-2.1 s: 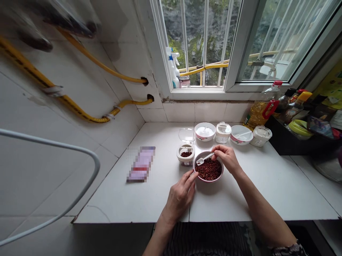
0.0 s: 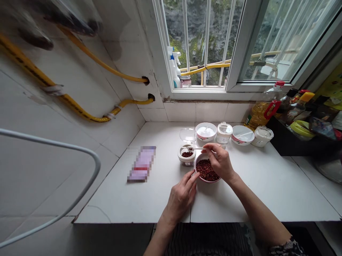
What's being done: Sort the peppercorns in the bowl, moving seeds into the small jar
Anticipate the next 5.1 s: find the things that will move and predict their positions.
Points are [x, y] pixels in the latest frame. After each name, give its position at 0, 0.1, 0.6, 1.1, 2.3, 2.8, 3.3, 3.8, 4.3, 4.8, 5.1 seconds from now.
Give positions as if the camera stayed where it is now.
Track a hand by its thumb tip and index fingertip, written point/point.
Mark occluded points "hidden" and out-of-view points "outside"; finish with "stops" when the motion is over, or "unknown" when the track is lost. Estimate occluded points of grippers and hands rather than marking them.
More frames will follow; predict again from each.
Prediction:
small white plastic spoon: [196, 149] [193, 152] [209, 159] [207, 161] [206, 155] [206, 160] [206, 161] [207, 159] [196, 148] [211, 159] [210, 161]
right hand: [206, 149]/[202, 149] [203, 152]/[198, 155] [216, 154]/[212, 157] [215, 155]/[212, 158] [216, 149]/[212, 152] [214, 154]/[211, 157] [214, 154]/[211, 158] [215, 152]/[213, 155] [206, 149]/[201, 150] [218, 153]/[214, 157] [217, 154]/[213, 158]

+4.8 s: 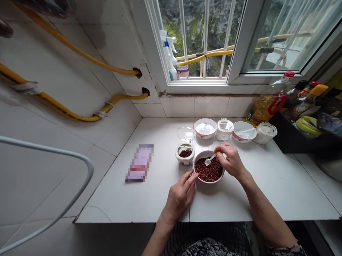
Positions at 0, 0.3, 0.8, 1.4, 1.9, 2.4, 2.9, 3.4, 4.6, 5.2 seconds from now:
small white plastic spoon: [211, 159] [210, 161] [206, 162] [206, 161] [206, 157] [193, 151] [204, 160] [206, 161] [191, 152] [204, 160]
left hand: [191, 183]/[199, 173] [191, 183]/[199, 173] [192, 182]/[199, 174] [191, 183]/[199, 173] [191, 183]/[199, 174] [191, 183]/[199, 173] [198, 183]/[199, 174] stops
right hand: [218, 152]/[214, 157] [217, 154]/[213, 158] [214, 154]/[210, 158] [215, 153]/[212, 155] [216, 150]/[214, 152] [205, 152]/[198, 154] [212, 155]/[208, 158] [214, 153]/[210, 157] [202, 154]/[195, 157] [211, 155]/[207, 159]

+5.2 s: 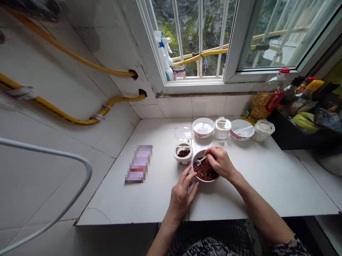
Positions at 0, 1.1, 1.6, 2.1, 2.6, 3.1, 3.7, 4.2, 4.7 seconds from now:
small white plastic spoon: [202, 159] [204, 158] [190, 152] [207, 159] [205, 159] [206, 159] [191, 151] [207, 159] [205, 161]
right hand: [208, 154]/[205, 158] [212, 151]/[209, 153] [202, 153]/[196, 155] [213, 152]/[210, 157] [214, 151]/[211, 155] [214, 152]/[210, 155] [202, 152]/[196, 154] [214, 152]/[210, 156] [213, 153]/[210, 155]

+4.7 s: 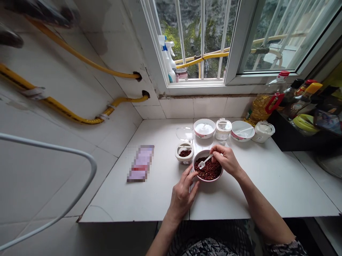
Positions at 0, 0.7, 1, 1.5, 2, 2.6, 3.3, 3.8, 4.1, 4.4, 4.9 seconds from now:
small white plastic spoon: [206, 161] [204, 160] [202, 151] [201, 150] [207, 160] [206, 161] [205, 161] [191, 150] [200, 150] [206, 157] [203, 160]
right hand: [214, 153]/[211, 155] [212, 153]/[210, 155] [211, 146]/[209, 148] [211, 148]/[206, 150] [214, 153]/[211, 158] [213, 154]/[211, 158] [213, 152]/[211, 154] [202, 152]/[196, 154] [210, 149]/[205, 151] [212, 152]/[209, 156] [210, 154]/[208, 158]

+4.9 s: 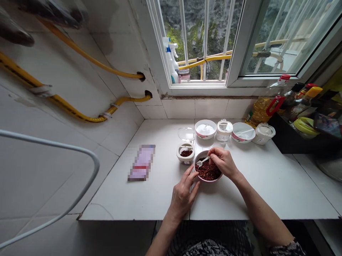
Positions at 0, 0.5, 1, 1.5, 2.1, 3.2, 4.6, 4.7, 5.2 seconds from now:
small white plastic spoon: [204, 161] [205, 159] [196, 148] [209, 158] [206, 163] [194, 152] [205, 164] [205, 164] [207, 162]
right hand: [212, 155]/[209, 158] [213, 153]/[210, 155] [206, 149]/[201, 150] [216, 151]/[212, 155] [213, 156]/[211, 160] [204, 152]/[199, 156] [211, 157]/[209, 162] [211, 157]/[209, 162] [215, 153]/[213, 156]

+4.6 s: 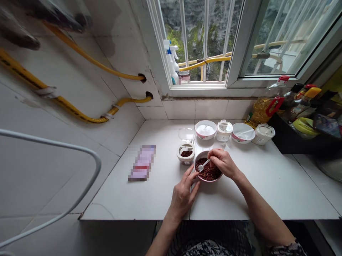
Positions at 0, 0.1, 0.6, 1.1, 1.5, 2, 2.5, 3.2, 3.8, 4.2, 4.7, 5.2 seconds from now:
small white plastic spoon: [205, 164] [205, 164] [207, 162] [201, 150] [196, 152] [205, 164] [206, 162] [205, 158] [202, 152] [206, 166] [204, 166] [206, 164]
right hand: [211, 157]/[209, 162] [211, 157]/[209, 162] [214, 153]/[212, 156] [210, 146]/[208, 147] [207, 152]/[202, 154] [211, 158]/[208, 162] [212, 156]/[210, 160] [214, 151]/[212, 153] [211, 150]/[206, 153] [212, 158]/[209, 163] [210, 158]/[208, 163] [213, 157]/[210, 161]

